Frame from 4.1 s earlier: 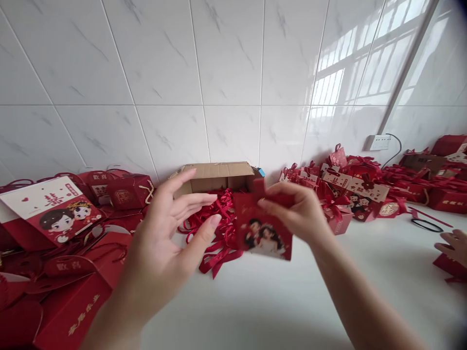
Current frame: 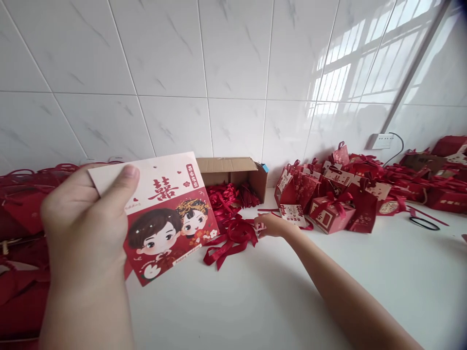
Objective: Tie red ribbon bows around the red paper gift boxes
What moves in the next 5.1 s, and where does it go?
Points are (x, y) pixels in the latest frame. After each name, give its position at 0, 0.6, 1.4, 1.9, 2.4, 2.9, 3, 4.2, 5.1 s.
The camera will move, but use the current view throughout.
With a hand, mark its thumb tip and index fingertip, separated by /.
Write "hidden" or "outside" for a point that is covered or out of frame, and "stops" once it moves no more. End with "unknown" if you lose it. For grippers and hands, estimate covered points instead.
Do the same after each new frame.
red and white cartoon couple gift box: (161, 216) (178, 211) (210, 215) (217, 219) (209, 226) (225, 215) (238, 212) (264, 228) (263, 238)
red handle strap with gold stud: hidden (274, 225) (302, 271) (302, 266) (275, 257) (247, 209) (247, 210) (261, 232) (215, 204)
left hand: (141, 172)/(129, 165) (165, 173)/(158, 175) (252, 225)/(272, 223) (248, 214)/(258, 217) (220, 205)/(203, 175) (218, 202)/(199, 175) (228, 200)/(214, 173) (258, 209)/(263, 206) (210, 194)/(184, 180)
right hand: (258, 237)/(257, 232) (260, 211)/(259, 217) (268, 218)/(266, 216) (265, 218)/(261, 213) (264, 206)/(266, 198) (259, 200)/(260, 198) (258, 203)/(259, 201) (273, 204)/(293, 186) (264, 227)/(271, 221)

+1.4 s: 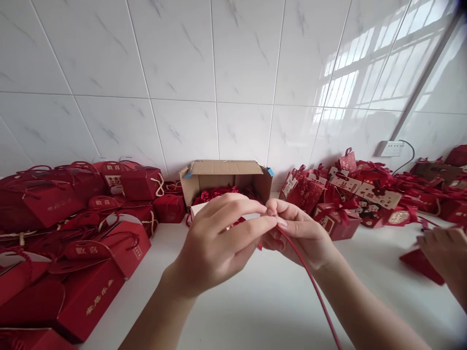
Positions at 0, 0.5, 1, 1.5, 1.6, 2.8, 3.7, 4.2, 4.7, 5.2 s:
red and white cartoon couple gift box: (219, 216) (226, 220) (215, 227) (230, 217) (244, 214) (272, 232) (270, 242) (279, 234) stops
red handle strap with gold stud: (310, 277) (311, 271) (282, 261) (253, 211) (254, 213) (268, 235) (225, 205) (243, 227) (242, 225) (247, 230)
left hand: (260, 228)/(281, 226) (256, 216)/(266, 220) (227, 206)/(211, 177) (224, 204)/(206, 176) (234, 202)/(221, 175) (266, 212)/(271, 209) (221, 195)/(198, 180) (245, 220)/(265, 200) (258, 215)/(260, 206) (263, 224)/(265, 213)
right hand: (276, 221)/(274, 219) (274, 221)/(269, 216) (272, 210)/(273, 202) (266, 203)/(267, 201) (265, 206)/(266, 204) (281, 208)/(302, 191) (271, 230)/(279, 225) (278, 233)/(288, 228) (278, 231)/(286, 229) (278, 228)/(290, 226)

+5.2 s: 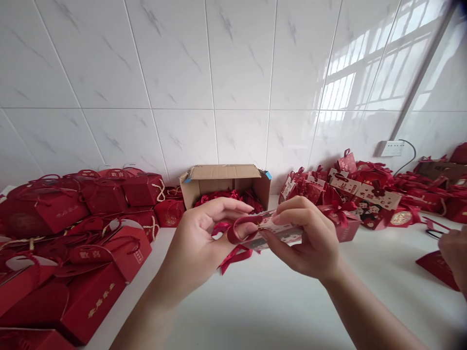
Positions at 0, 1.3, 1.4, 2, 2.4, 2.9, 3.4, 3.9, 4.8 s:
red and white cartoon couple gift box: (269, 233) (255, 235) (256, 233) (258, 233) (259, 239) (257, 246) (248, 256) (256, 251) (367, 201)
red handle strap with gold stud: (236, 232) (256, 252) (256, 253) (257, 258) (252, 248) (248, 226) (254, 205) (257, 207) hidden
left hand: (252, 226)/(254, 215) (258, 235)/(268, 240) (257, 233)/(269, 241) (257, 233)/(268, 244) (255, 231)/(265, 237) (254, 224)/(247, 207) (254, 217)/(243, 189) (254, 218)/(247, 190) (200, 194)/(179, 160)
right hand: (267, 229)/(275, 227) (277, 230)/(289, 242) (278, 230)/(287, 242) (275, 236)/(286, 245) (272, 232)/(280, 242) (267, 231)/(280, 234) (256, 227)/(255, 214) (256, 220)/(264, 216) (372, 186)/(382, 186)

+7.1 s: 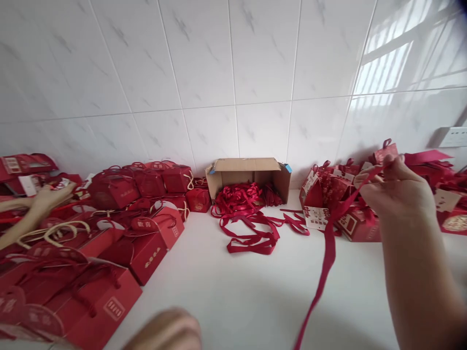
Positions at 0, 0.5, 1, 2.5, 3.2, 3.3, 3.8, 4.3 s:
red satin ribbon: (330, 243) (337, 250) (353, 264) (292, 257) (293, 256) (294, 256) (294, 265) (289, 267)
small red gift box with rope handles: hidden hidden (197, 308) (252, 256) (254, 260) (255, 260) (262, 271) (259, 265)

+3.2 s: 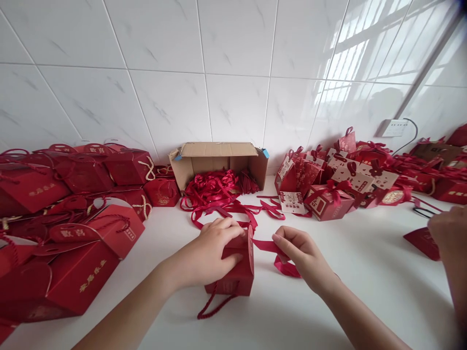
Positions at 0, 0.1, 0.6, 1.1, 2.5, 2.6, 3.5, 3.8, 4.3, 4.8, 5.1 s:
red satin ribbon: (276, 251) (276, 251) (277, 261) (274, 269) (268, 264) (268, 264) (246, 234) (247, 234) (246, 236) (240, 238) (237, 248)
small red gift box with rope handles: (232, 264) (233, 265) (242, 279) (239, 275) (238, 270) (238, 270) (239, 281) stops
left hand: (241, 255)/(250, 243) (242, 255)/(251, 243) (250, 263)/(256, 244) (236, 220)/(233, 232) (217, 232)/(218, 230) (217, 233)/(219, 229) (164, 210)/(159, 222) (219, 230)/(217, 240) (221, 240)/(213, 252) (176, 220)/(168, 228) (145, 227)/(135, 230)
right hand: (273, 234)/(283, 253) (272, 233)/(282, 253) (267, 239)/(273, 257) (260, 230)/(248, 223) (240, 234)/(245, 236) (239, 233)/(244, 237) (255, 215)/(254, 224) (249, 226)/(246, 230) (237, 237)/(232, 236) (244, 228)/(239, 230) (255, 222)/(252, 226)

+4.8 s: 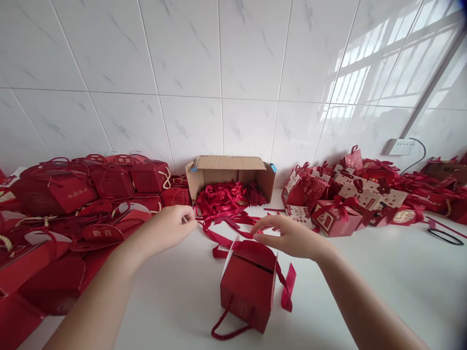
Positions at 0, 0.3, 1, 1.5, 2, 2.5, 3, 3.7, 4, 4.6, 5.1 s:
red satin ribbon: (252, 245) (249, 254) (255, 260) (251, 261) (248, 262) (248, 262) (244, 271) (248, 276) (251, 259) (251, 259) (252, 265)
left hand: (194, 225)/(187, 232) (165, 230)/(157, 233) (239, 249)/(223, 264) (230, 264)/(215, 275) (226, 259)/(209, 270) (229, 264)/(217, 274) (228, 266)/(212, 273) (227, 272)/(211, 286) (212, 264)/(206, 267) (216, 314)/(226, 291) (194, 251)/(199, 263)
right hand: (256, 236)/(251, 237) (266, 231)/(263, 234) (285, 258)/(288, 263) (284, 264)/(282, 265) (272, 254)/(299, 268) (268, 258)/(283, 281) (258, 269)/(285, 279) (273, 272)/(286, 288) (285, 259)/(281, 269) (284, 289)/(278, 268) (313, 254)/(306, 240)

